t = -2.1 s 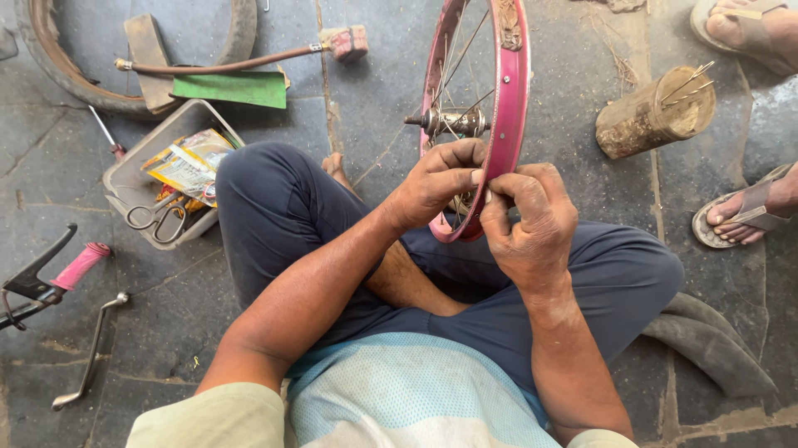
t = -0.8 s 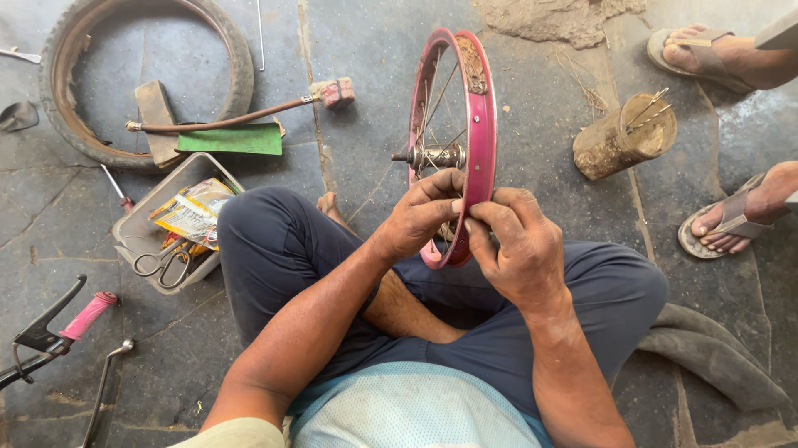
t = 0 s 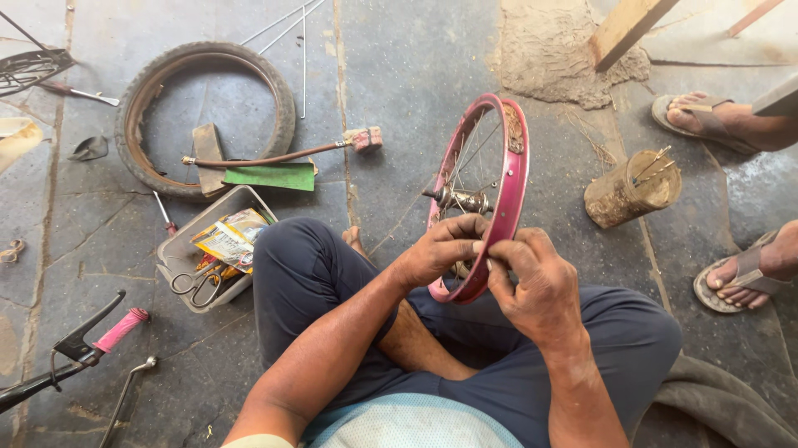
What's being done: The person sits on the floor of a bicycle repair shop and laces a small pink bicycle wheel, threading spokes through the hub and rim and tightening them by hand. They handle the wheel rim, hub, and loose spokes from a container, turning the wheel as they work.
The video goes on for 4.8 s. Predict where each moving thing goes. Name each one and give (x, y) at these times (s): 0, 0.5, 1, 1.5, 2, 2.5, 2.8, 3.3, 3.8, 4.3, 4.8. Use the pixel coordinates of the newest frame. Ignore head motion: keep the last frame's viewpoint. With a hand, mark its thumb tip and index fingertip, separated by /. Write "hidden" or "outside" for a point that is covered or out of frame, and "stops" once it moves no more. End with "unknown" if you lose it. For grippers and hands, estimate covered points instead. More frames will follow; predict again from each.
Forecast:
small pink bicycle wheel: (478, 199) (479, 215) (478, 195) (475, 188) (469, 192) (466, 183) (472, 187) (470, 204) (467, 209) (469, 223) (471, 217)
left hand: (484, 243)/(495, 240) (488, 255)/(498, 253) (488, 232)/(500, 234) (485, 228)/(496, 223) (483, 233)/(497, 232) (479, 228)/(497, 221) (481, 225)/(501, 217) (481, 243)/(501, 233) (483, 244)/(503, 239) (482, 259)/(504, 244) (483, 252)/(504, 241)
right hand: (490, 258)/(497, 247) (492, 272)/(502, 267) (488, 252)/(497, 242) (490, 242)/(500, 234) (487, 252)/(493, 241) (479, 245)/(488, 223) (468, 264)/(497, 208) (457, 274)/(510, 210) (456, 272)/(507, 215) (458, 288)/(509, 230) (459, 280)/(510, 220)

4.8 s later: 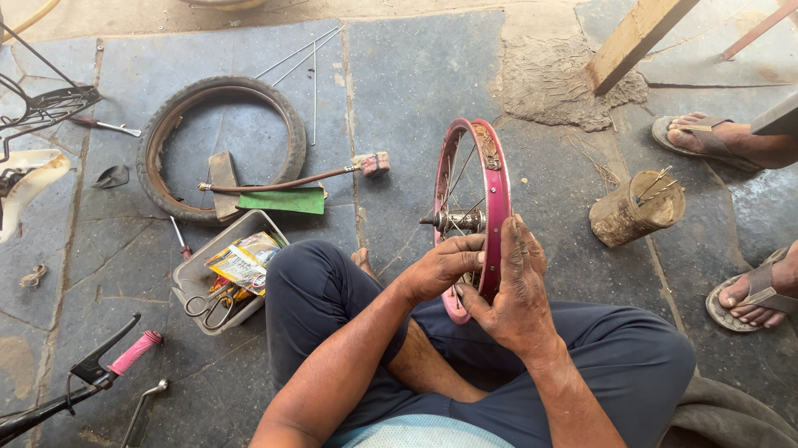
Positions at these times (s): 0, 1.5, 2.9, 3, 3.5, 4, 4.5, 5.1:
left hand: (487, 259)/(509, 248) (480, 254)/(501, 241) (476, 246)/(497, 240) (474, 245)/(495, 233) (473, 248)/(496, 234) (477, 246)/(497, 233) (477, 239)/(498, 228) (477, 236)/(498, 228)
right hand: (461, 289)/(513, 222) (451, 305)/(507, 227) (449, 297)/(499, 221) (448, 297)/(500, 221) (449, 293)/(498, 219) (451, 291)/(502, 215) (449, 288)/(500, 214) (448, 286)/(498, 210)

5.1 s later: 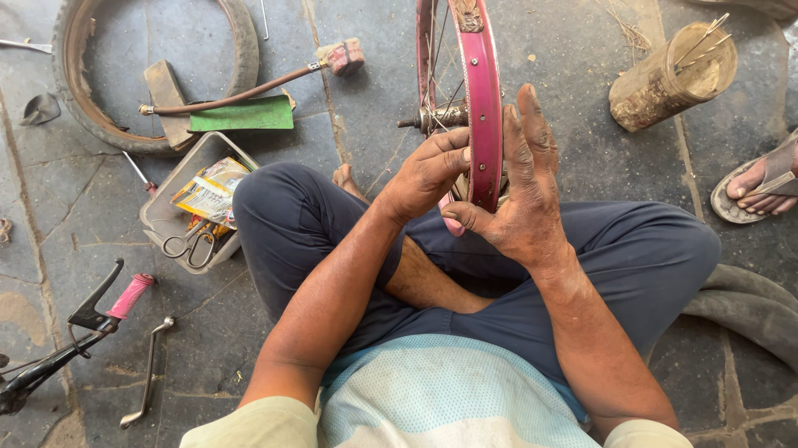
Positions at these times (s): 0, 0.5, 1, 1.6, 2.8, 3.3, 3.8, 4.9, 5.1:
small pink bicycle wheel: (458, 115) (457, 115) (453, 112) (453, 107) (429, 69) (391, 62) (386, 59) (384, 61) (397, 73)
short plastic jar of small metal parts: hidden hidden (497, 171) (497, 171) (497, 171) (497, 171) (497, 171) (555, 142) (589, 149)
left hand: (476, 150)/(503, 134) (475, 156)/(502, 136) (459, 132)/(484, 114) (445, 141)/(450, 92) (367, 77)/(367, 59) (308, 53)/(319, 45) (307, 52)/(316, 39) (343, 59)/(323, 43) (362, 74)/(337, 48)
right hand: (442, 218)/(504, 112) (444, 221)/(505, 115) (512, 190)/(571, 96) (563, 141)/(571, 118) (521, 149)/(533, 127) (513, 154)/(527, 127) (490, 164)/(540, 100) (546, 127)/(600, 92) (485, 145)/(519, 114)

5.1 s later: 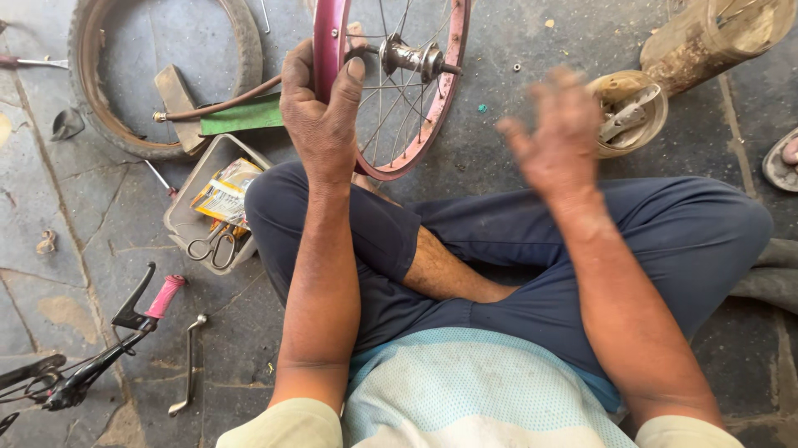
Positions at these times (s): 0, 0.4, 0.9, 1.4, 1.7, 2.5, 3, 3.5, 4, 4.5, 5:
small pink bicycle wheel: (395, 59) (398, 60) (379, 59) (472, 21) (484, 24) (480, 12) (479, 7) (476, 22) (477, 25) (472, 27) (471, 21)
left hand: (358, 65)/(331, 38) (377, 79)/(347, 49) (358, 71)/(296, 43) (430, 91)/(434, 95) (463, 131)/(442, 137) (506, 124)/(504, 78) (483, 82)/(446, 41) (447, 92)/(416, 46) (466, 112)/(422, 72) (478, 114)/(421, 73) (489, 98)/(428, 69)
right hand: (498, 125)/(535, 88) (438, 187)/(447, 160) (449, 151)/(440, 161) (533, 91)/(525, 76) (548, 91)/(545, 77) (553, 70)/(534, 71) (531, 66)/(515, 70) (522, 96)/(519, 96) (526, 117)/(528, 101) (521, 117)/(520, 112) (512, 121)/(514, 111)

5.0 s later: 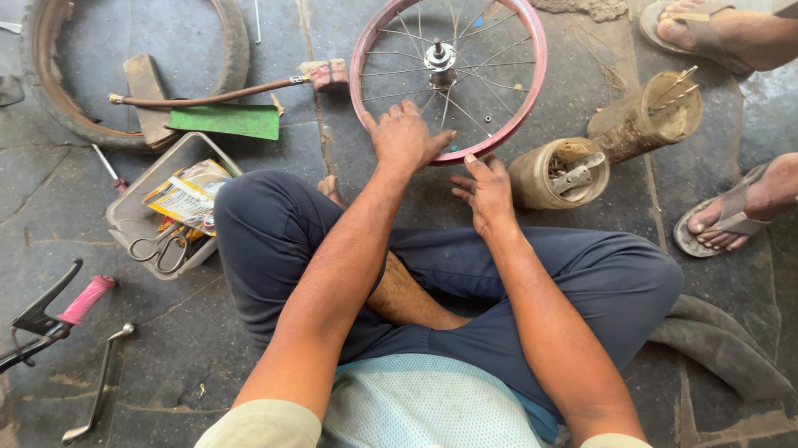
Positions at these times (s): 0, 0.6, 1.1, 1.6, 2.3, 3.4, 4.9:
small pink bicycle wheel: (446, 71) (447, 63) (445, 59) (447, 52) stops
bunch of long loose metal spokes: (257, 20) (257, 20) (257, 20) (257, 20) outside outside outside
left hand: (454, 136)/(404, 103) (452, 132)/(413, 92) (449, 112)/(419, 68) outside outside outside outside
right hand: (471, 159)/(473, 151) (464, 153)/(462, 146) (426, 176)/(428, 167) (418, 204)/(436, 159) (405, 233)/(427, 190) (412, 203)/(429, 162) (408, 200)/(425, 173)

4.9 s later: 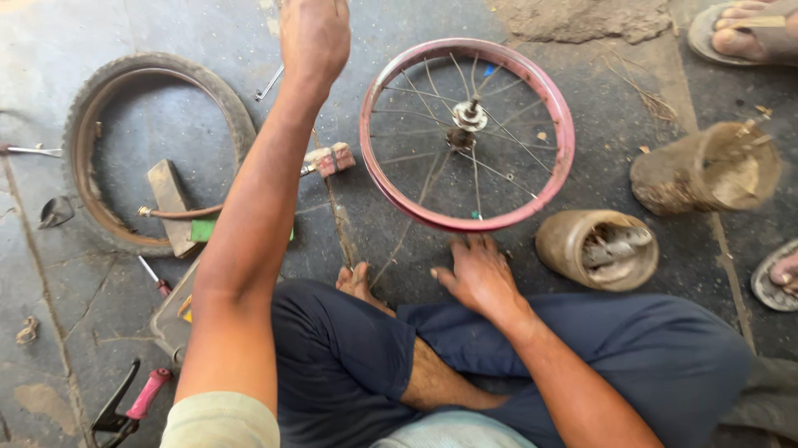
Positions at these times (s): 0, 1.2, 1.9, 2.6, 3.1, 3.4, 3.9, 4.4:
bunch of long loose metal spokes: (293, 52) (536, 191) (527, 183) (540, 167) (526, 157) (506, 166) (440, 147) (431, 148)
left hand: outside (488, 222)/(428, 164) (455, 218)/(447, 163) (471, 204)/(450, 181) (471, 201)/(451, 179) (474, 171)/(460, 162) (446, 141)/(457, 143) (424, 128)/(437, 125)
right hand: (438, 274)/(453, 241) (515, 220)/(501, 222) (507, 221)/(493, 221) (513, 214)/(499, 207) (509, 213)/(494, 208) (495, 217)/(483, 212) (492, 209)/(471, 217) (546, 192)/(497, 200)

